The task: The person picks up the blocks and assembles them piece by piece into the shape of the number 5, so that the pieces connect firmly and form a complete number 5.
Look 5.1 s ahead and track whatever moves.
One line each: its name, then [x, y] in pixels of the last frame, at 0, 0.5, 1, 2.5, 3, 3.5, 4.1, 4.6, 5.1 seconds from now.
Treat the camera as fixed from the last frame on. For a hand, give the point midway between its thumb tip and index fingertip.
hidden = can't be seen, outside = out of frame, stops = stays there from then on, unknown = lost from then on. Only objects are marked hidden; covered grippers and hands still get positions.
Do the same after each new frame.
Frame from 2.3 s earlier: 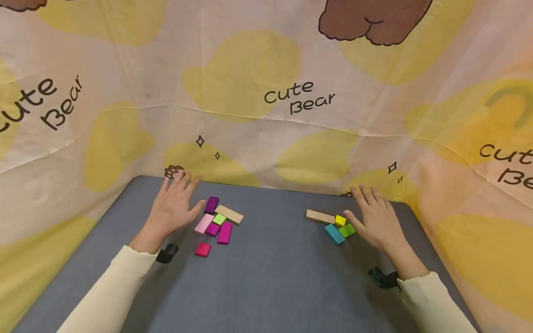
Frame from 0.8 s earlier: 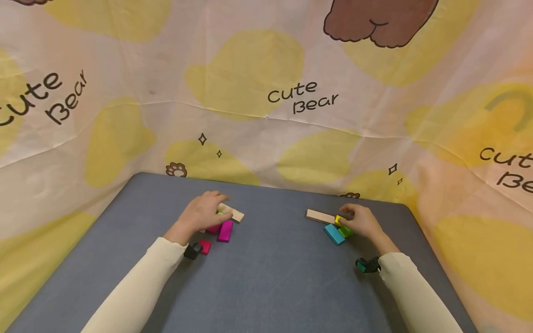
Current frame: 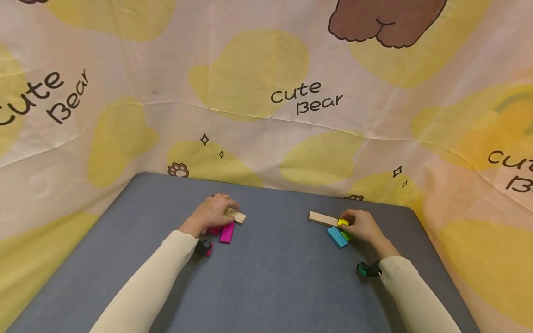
small yellow block: [343, 223] [342, 216] [319, 207] [291, 212] stops
long plain wooden block: [233, 215] [234, 215] [234, 216] [236, 215] [242, 213] [259, 211] [273, 210] stops
left hand: [234, 215] [234, 216] [235, 217] [236, 216] [243, 214] [260, 211] [275, 210] stops
right hand: [338, 224] [337, 216] [315, 207] [285, 212] stops

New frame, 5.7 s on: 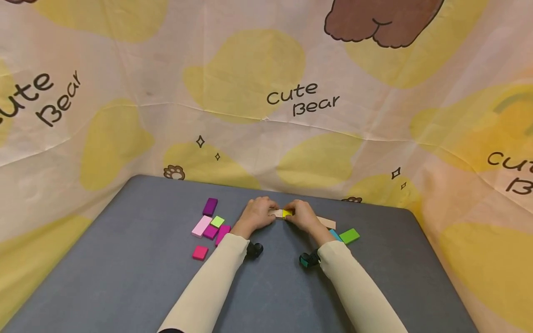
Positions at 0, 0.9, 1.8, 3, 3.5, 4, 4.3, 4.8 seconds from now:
magenta rectangular block: [222, 234] [222, 234] [222, 234] [224, 236] [236, 227] [244, 217] [246, 214] [249, 213]
left hand: [274, 213] [268, 217] [237, 234] [225, 237] [236, 227] [245, 218] [247, 216] [250, 215]

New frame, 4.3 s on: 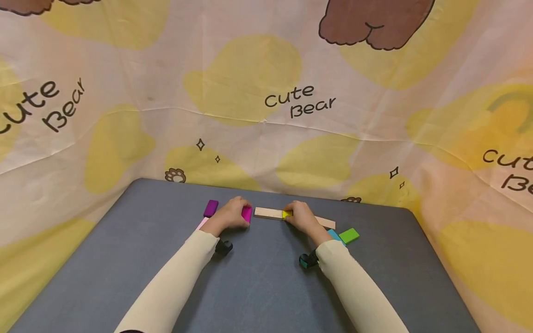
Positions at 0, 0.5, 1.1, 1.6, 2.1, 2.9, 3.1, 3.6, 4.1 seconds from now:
left hand: [247, 217] [250, 216] [252, 215] [241, 209] [225, 205] [213, 206] [213, 206] [212, 204] [221, 204]

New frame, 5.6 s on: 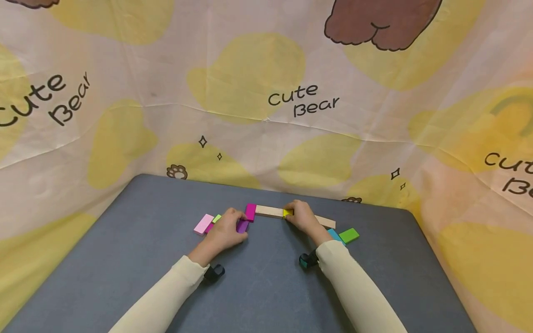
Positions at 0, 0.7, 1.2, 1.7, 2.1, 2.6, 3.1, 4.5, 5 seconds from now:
long plain wooden block: [323, 221] [323, 221] [323, 221] [323, 221] [323, 221] [323, 221] hidden [319, 220] [311, 220]
right hand: [282, 214] [282, 214] [282, 213] [282, 213] [282, 214] [284, 210] [306, 212] [312, 219] [305, 219]

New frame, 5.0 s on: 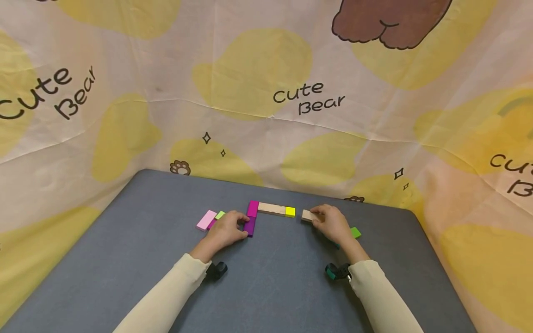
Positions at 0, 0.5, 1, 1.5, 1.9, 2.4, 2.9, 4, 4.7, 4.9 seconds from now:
long plain wooden block: [314, 218] [296, 224] [278, 231] [267, 235] stops
right hand: [308, 217] [290, 224] [272, 231] [262, 235] [261, 236] [260, 236] [259, 236] [271, 232] [306, 230] [316, 232]

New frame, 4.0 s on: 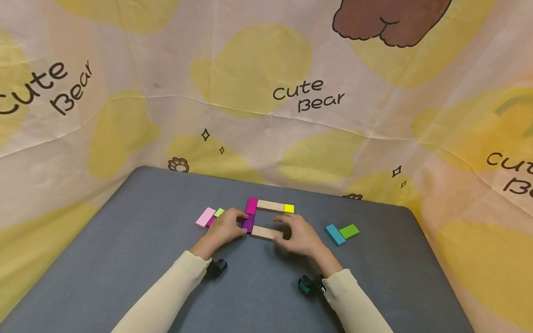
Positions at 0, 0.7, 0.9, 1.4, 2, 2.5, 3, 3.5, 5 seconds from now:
blue rectangular block: [336, 234] [336, 234] [336, 234] [336, 234] [335, 236] [334, 236] [329, 236] [320, 239] [287, 246]
right hand: [270, 230] [305, 228] [314, 229] [326, 237] [329, 237] [328, 236] [323, 235] [313, 238] [280, 246]

